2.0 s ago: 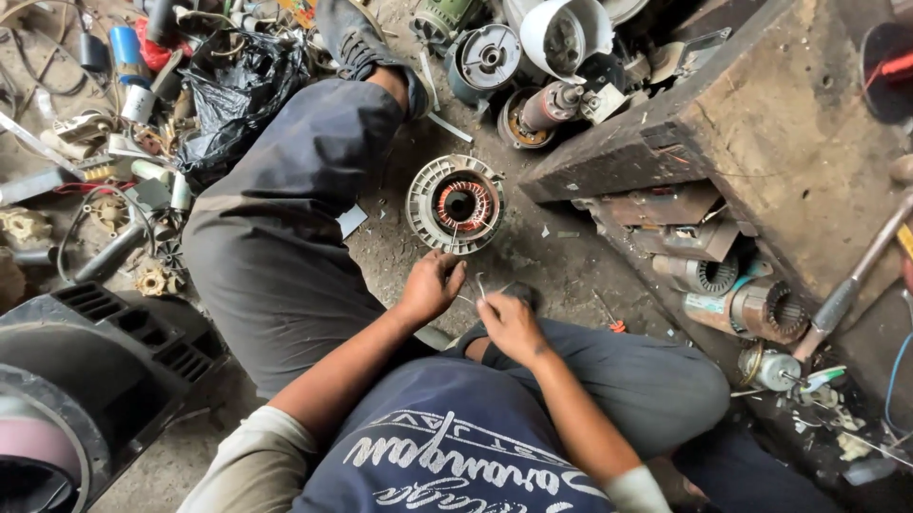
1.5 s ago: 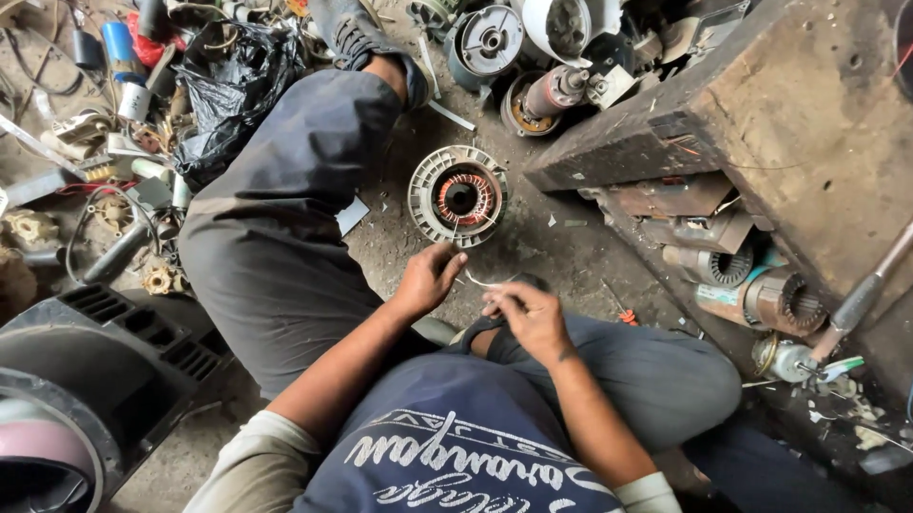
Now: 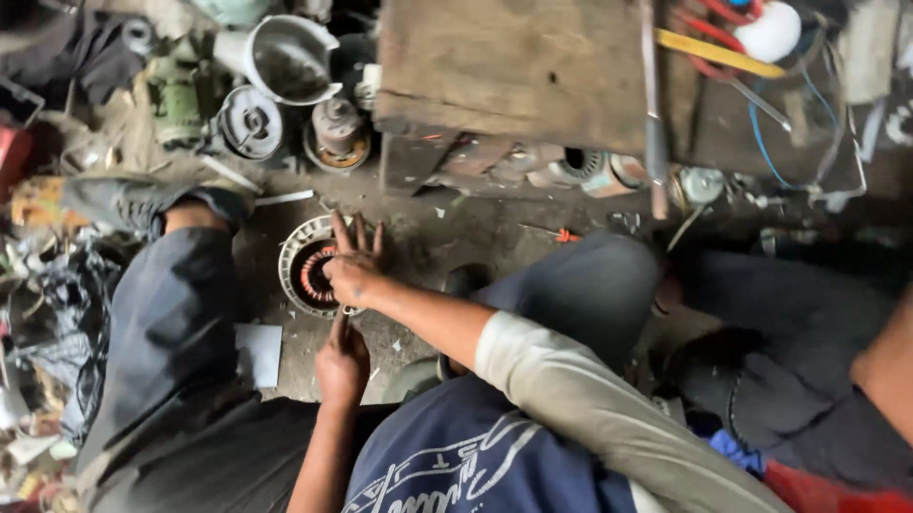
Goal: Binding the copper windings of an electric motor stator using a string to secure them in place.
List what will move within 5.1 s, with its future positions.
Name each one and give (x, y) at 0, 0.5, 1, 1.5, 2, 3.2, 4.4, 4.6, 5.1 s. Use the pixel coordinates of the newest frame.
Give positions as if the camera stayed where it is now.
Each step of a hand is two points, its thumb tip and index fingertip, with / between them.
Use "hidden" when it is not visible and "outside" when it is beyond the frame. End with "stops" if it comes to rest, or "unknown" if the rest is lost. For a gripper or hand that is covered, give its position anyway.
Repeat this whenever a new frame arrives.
white binding string: (344, 309) (332, 291) (352, 256) (372, 276) (385, 289) (347, 253) (372, 292) (378, 294) (369, 284)
left hand: (351, 332)/(346, 307) (335, 315)/(333, 308) (337, 299)/(335, 290) (320, 287)/(301, 257) (327, 265)/(328, 272) (355, 281)/(364, 282) (359, 306)/(360, 299) (360, 307)/(359, 287) (363, 306)/(366, 291)
right hand: (334, 284)/(327, 275) (342, 218)/(340, 221) (396, 237)/(398, 262) (421, 258)/(412, 293) (430, 304)/(423, 324) (507, 188)/(502, 191) (384, 279)/(379, 282) (375, 263)/(371, 266) (360, 255)/(357, 257)

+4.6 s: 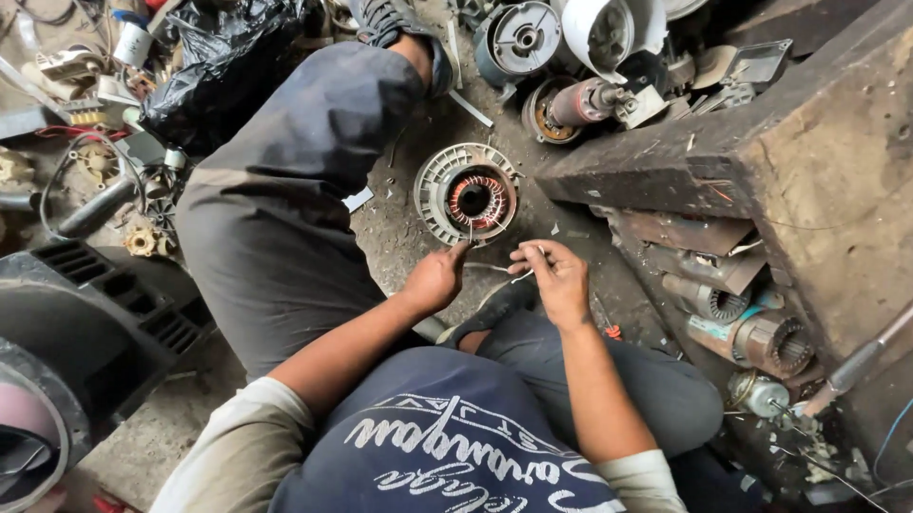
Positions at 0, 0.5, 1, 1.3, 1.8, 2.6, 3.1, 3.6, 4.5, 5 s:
white binding string: (492, 268) (486, 253) (472, 234) (471, 231) (468, 224) (501, 251) (498, 246) (501, 283) (470, 278) (485, 286)
left hand: (460, 261)/(468, 245) (457, 261)/(466, 250) (459, 262)/(467, 251) (461, 261)/(468, 248) (466, 253)/(467, 250) (472, 238)/(473, 233) (467, 220)/(466, 199) (472, 223)/(476, 207) (472, 263)/(466, 270) (468, 260)/(466, 264)
right hand: (528, 250)/(520, 248) (515, 231)/(508, 229) (485, 226)/(492, 211) (474, 195)/(475, 189) (467, 204)/(471, 194) (519, 283)/(510, 283) (578, 275)/(548, 288) (537, 353)/(516, 368) (480, 299)/(476, 300) (499, 305)/(492, 298)

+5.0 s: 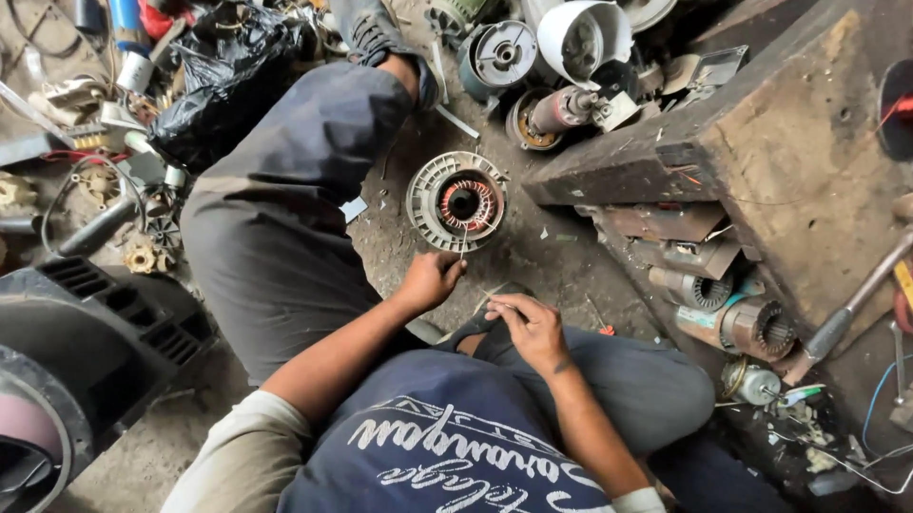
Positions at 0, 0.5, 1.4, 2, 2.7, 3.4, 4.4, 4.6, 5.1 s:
white binding string: (479, 288) (488, 278) (465, 243) (501, 247) (481, 236) (481, 282) (474, 245) (492, 279) (498, 277)
left hand: (462, 264)/(460, 268) (462, 271)/(457, 277) (464, 273)/(460, 274) (469, 257)/(468, 252) (455, 229)/(459, 208) (463, 237)/(462, 225) (474, 263)/(468, 265) (472, 262)/(467, 269) (470, 253)/(466, 274)
right hand: (494, 304)/(487, 298) (523, 244)/(516, 242) (473, 215)/(476, 205) (535, 229)/(523, 221) (531, 231)/(508, 251) (498, 340)/(490, 352) (491, 295)/(486, 307) (509, 294)/(504, 286) (522, 258)/(514, 254)

